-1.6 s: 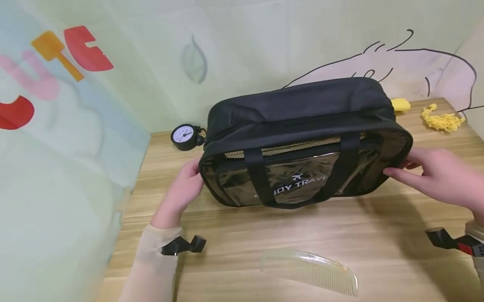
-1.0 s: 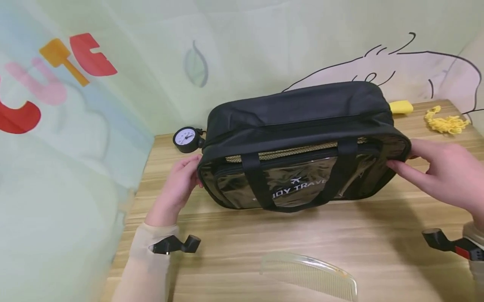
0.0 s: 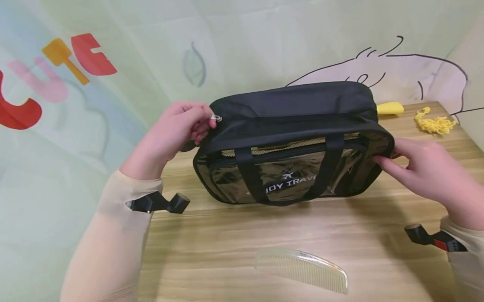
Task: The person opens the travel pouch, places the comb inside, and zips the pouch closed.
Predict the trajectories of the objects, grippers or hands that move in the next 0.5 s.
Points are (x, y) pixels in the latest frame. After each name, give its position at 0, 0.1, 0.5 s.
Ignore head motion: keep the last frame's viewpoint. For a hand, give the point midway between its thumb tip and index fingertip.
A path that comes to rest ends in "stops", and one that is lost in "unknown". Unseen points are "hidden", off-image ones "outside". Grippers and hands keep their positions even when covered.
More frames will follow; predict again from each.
left hand: (204, 122) (211, 118) (233, 114)

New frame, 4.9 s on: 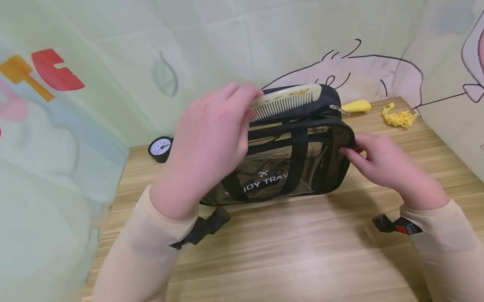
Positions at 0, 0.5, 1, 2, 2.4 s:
pale translucent comb: (275, 102) (260, 114) (262, 114) hidden hidden
left hand: (249, 109) (243, 112) (247, 111) (252, 123) (297, 111)

